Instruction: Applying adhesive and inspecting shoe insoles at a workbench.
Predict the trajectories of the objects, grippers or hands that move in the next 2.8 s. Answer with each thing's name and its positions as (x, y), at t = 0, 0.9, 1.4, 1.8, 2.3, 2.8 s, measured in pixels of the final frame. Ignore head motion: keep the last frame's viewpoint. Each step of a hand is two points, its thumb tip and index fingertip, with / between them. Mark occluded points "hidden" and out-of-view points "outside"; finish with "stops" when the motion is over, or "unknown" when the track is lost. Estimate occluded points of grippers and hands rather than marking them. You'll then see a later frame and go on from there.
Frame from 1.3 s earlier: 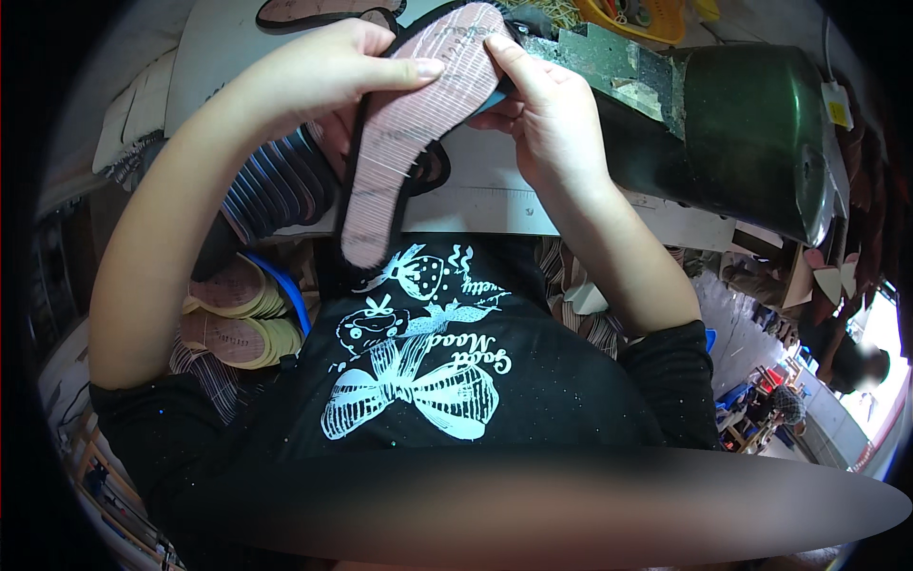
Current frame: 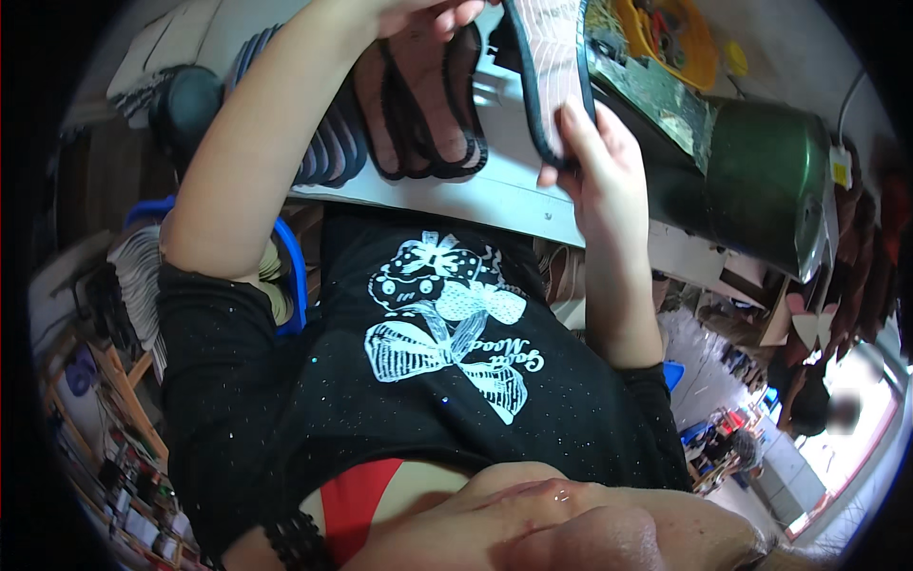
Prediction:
pink insole with black edging: (551, 60) (389, 76) stops
pink insole with blue and black edging: hidden (344, 64) (353, 66) (421, 73) (492, 150) (483, 141)
left hand: outside/(488, 7) (364, 116)/(362, 108) (366, 100)/(352, 116) (335, 47)/(320, 14) (474, 52)/(502, 57) (500, 86)/(496, 57)
right hand: (567, 105)/(542, 113) (424, 210)/(430, 200) (428, 193)/(425, 133) (456, 222)/(459, 139) (564, 136)/(506, 79) (526, 145)/(515, 121)

